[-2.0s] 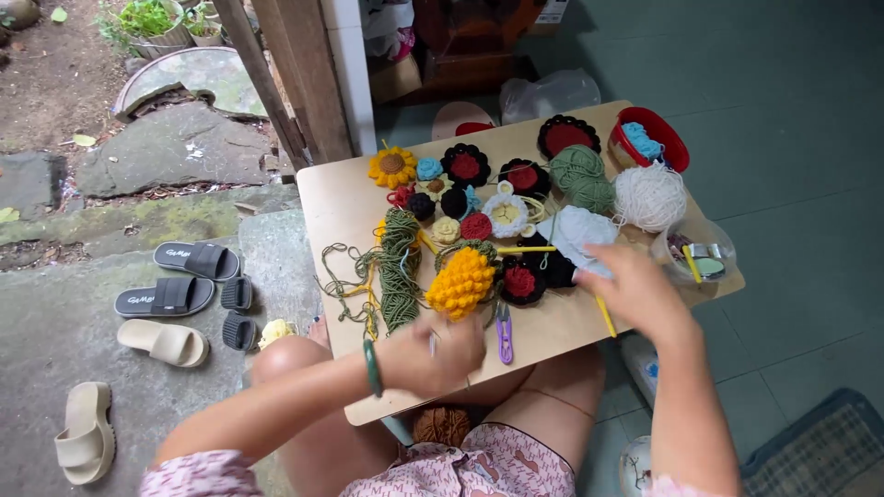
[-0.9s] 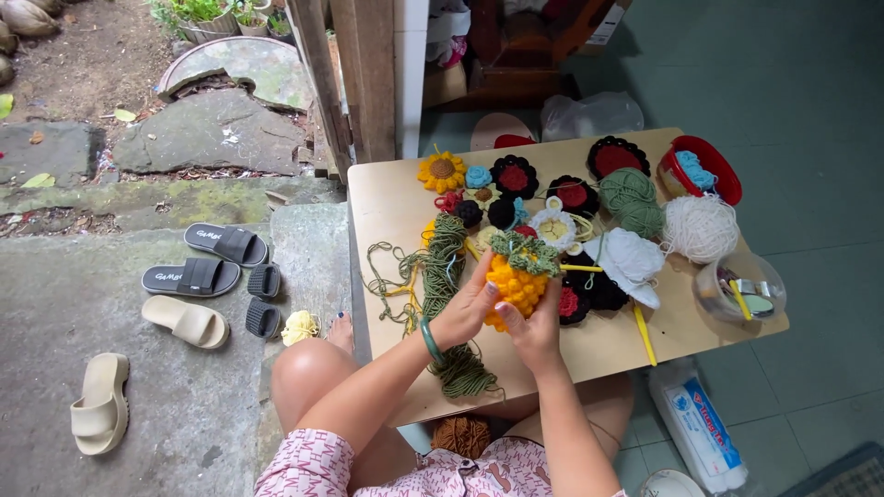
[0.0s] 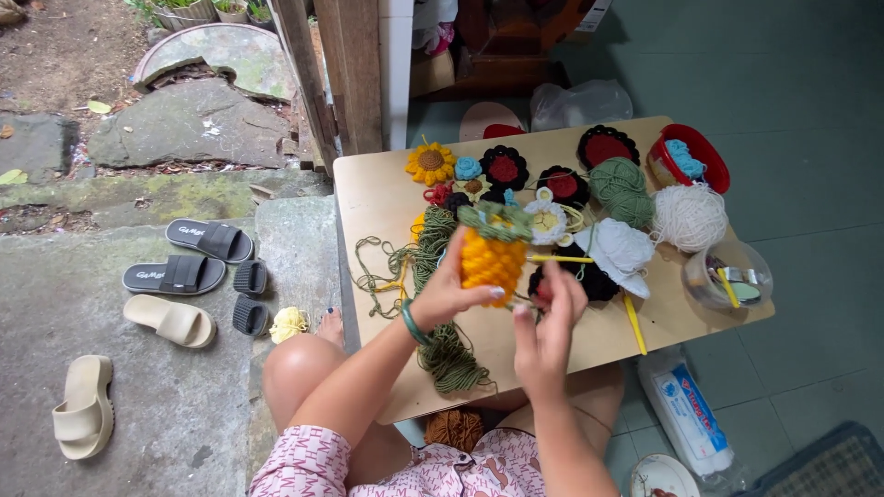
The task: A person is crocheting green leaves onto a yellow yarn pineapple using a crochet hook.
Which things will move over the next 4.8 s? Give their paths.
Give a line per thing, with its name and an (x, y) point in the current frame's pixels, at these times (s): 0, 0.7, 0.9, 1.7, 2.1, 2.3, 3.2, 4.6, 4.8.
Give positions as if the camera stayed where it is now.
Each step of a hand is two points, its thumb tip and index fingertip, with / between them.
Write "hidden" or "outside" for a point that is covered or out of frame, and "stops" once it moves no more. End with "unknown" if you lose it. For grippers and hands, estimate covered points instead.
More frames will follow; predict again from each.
yellow crochet pineapple with green leaves: (493, 254) (411, 204) (359, 194) (273, 210) (271, 230) (276, 232) (451, 235) (534, 244) (539, 245)
left hand: (497, 297)/(483, 221) (391, 249)/(411, 198) (319, 216)/(375, 175) (265, 208)/(345, 180) (290, 231)/(357, 208) (293, 243)/(354, 222) (478, 199)/(536, 176) (525, 266)/(506, 218) (527, 276)/(515, 217)
right hand: (521, 314)/(541, 274) outside outside (590, 422)/(550, 409) (596, 413)/(551, 404) (597, 414)/(552, 405) (602, 416)/(553, 407) stops

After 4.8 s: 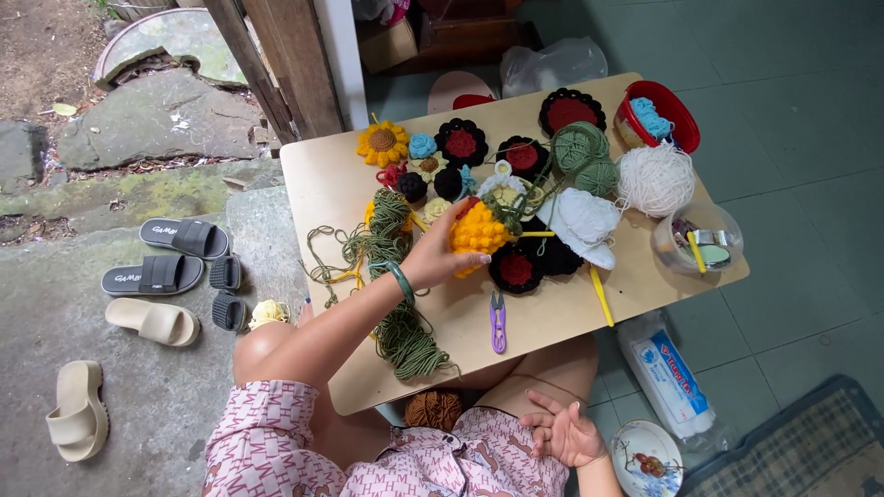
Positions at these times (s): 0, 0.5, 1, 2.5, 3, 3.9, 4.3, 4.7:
yellow crochet pineapple with green leaves: (481, 231) (478, 239) (479, 243) stops
black crochet ball with red flower: (403, 182) (403, 182) (403, 182) hidden hidden (441, 267) (434, 282) (449, 288)
left hand: (482, 261)/(468, 201) (483, 275)/(465, 215) (478, 280)/(467, 217) (423, 200)/(432, 163) (427, 183)/(421, 170) (417, 278)/(433, 244) (419, 304)/(434, 257) (431, 302)/(448, 260)
right hand: (577, 403)/(530, 393) (574, 402)/(528, 394) (576, 403)/(529, 393) (578, 403)/(531, 394) (580, 401)/(533, 392) (492, 347)/(488, 338) (440, 306)/(446, 295) (472, 312)/(475, 312)

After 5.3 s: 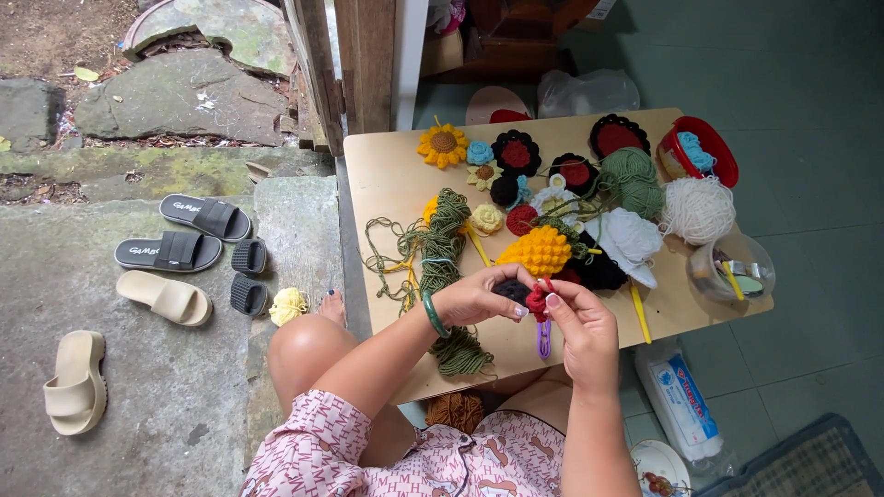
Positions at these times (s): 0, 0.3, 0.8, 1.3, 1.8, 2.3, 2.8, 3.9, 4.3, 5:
black crochet ball with red flower: (526, 295) (527, 301) (525, 292) (530, 299) (529, 287) (528, 288) (535, 289) (513, 297) (524, 281) (516, 225)
left hand: (520, 317)/(536, 288) (527, 322)/(541, 294) (530, 314)/(540, 281) (512, 309)/(544, 257) (514, 293)/(540, 268) (526, 302)/(539, 270) (527, 302)/(536, 266) (508, 285)/(518, 262) (493, 254)/(505, 245) (508, 237)/(500, 219)
right hand: (551, 298)/(546, 283) (539, 305)/(547, 294) (514, 314)/(534, 281) (564, 297)/(560, 289) (563, 292)/(562, 291) (538, 297)/(540, 294) (544, 298)/(550, 286) (535, 294)/(544, 285) (537, 256)/(540, 220) (530, 212)/(524, 176)

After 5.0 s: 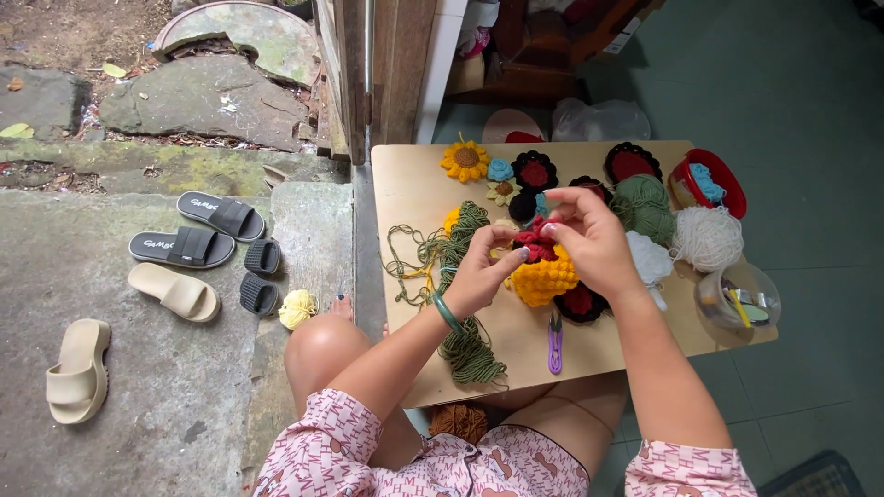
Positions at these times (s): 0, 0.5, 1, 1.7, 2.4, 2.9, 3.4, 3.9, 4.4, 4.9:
black crochet ball with red flower: (536, 240) (509, 212) (505, 203) (512, 201) (615, 212) (559, 201) (540, 219) (541, 214) (556, 190) (545, 194)
black crochet ball with blue flower: (528, 207) hidden hidden hidden hidden (513, 195) (508, 195) (508, 203) (534, 193) (522, 198)
left hand: (526, 251)/(519, 234) (501, 223)/(488, 213) (495, 209)/(489, 196) (482, 203)/(476, 177) (526, 212)/(528, 193) (520, 217)/(509, 184) (527, 219)/(505, 191) (528, 222)/(497, 196) (500, 209)/(482, 175) (478, 196)/(464, 171)
right hand: (551, 228)/(547, 194) (531, 208)/(526, 179) (521, 191)/(508, 166) (540, 177)/(533, 156) (627, 198)/(639, 172) (566, 198)/(568, 185) (542, 189)/(539, 190) (549, 187)/(561, 161) (560, 179)/(567, 139) (548, 182)/(558, 147)

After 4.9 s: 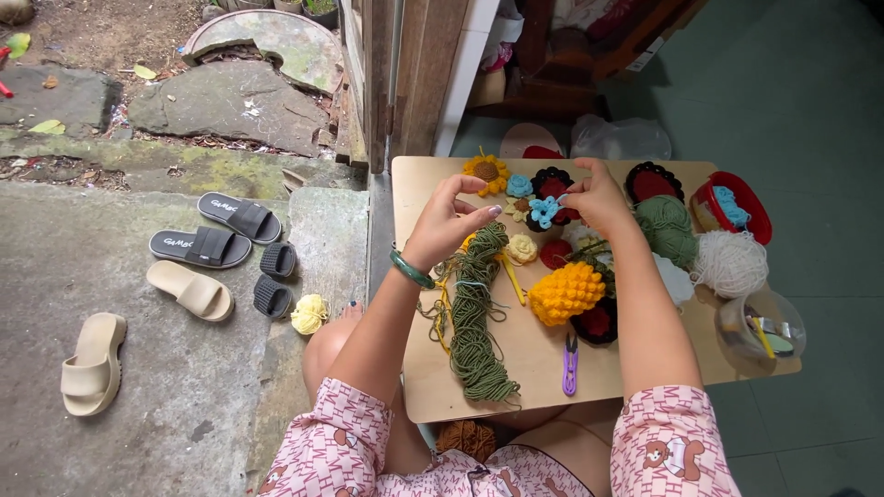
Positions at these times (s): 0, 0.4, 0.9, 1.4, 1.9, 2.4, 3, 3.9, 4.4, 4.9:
black crochet ball with blue flower: (541, 214) (559, 229) (549, 227) stops
olive green yarn skein: (474, 306) (474, 306) (474, 306) (490, 303) (485, 305) (396, 252) (365, 245) (412, 228) (505, 283) (504, 289)
small yellow yarn ball: (495, 235) (495, 235) (495, 235) (495, 235) (495, 235) (495, 235) (468, 246) (842, 334) (706, 247) (546, 250)
left hand: (498, 211)/(485, 185) (494, 215)/(485, 191) (485, 210)/(476, 190) (496, 256)/(478, 208) (460, 260)/(474, 211) (374, 224)/(403, 161) (338, 201)/(368, 189) (377, 189)/(401, 172) (493, 226)/(482, 188) (529, 263)/(542, 223)
right hand: (567, 199)/(579, 165) (589, 217)/(585, 178) (608, 223)/(612, 191) (661, 430)/(689, 404) (580, 434)/(604, 417) (602, 426)/(634, 417) (472, 262)/(451, 237) (874, 310)/(856, 296) (710, 251)/(713, 225) (575, 248)/(586, 222)

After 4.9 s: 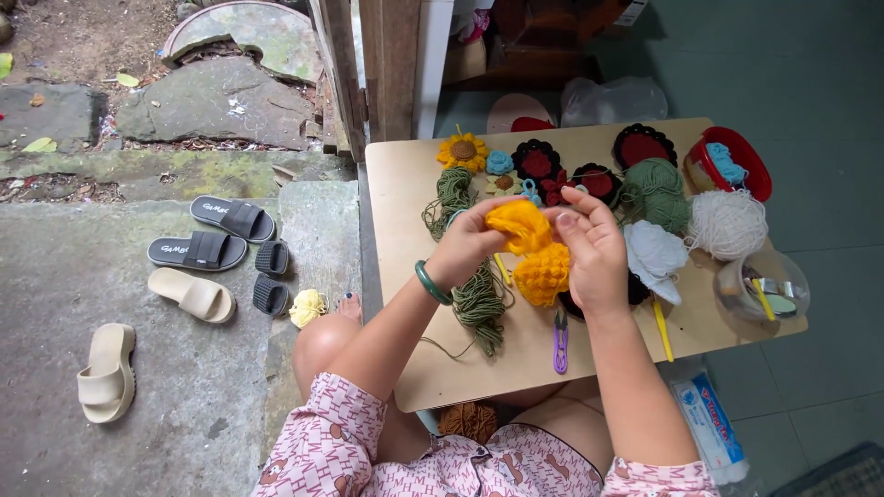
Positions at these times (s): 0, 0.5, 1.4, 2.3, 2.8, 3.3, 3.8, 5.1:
small yellow yarn ball: (518, 225) (501, 209) (472, 228) (526, 246) (533, 276) (537, 278) (539, 282) (584, 325)
left hand: (510, 239)/(521, 196) (487, 222)/(499, 181) (463, 231)/(485, 195) (519, 259)/(516, 235) (512, 280)/(526, 256) (516, 278)/(527, 264) (519, 285)/(530, 266) (459, 235)/(460, 218)
right hand: (555, 220)/(565, 191) (520, 260)/(513, 256) (561, 264)/(554, 269) (503, 279)/(505, 264) (555, 284)/(547, 286) (523, 314)/(522, 318) (527, 320)/(525, 325) (575, 341)/(599, 324)

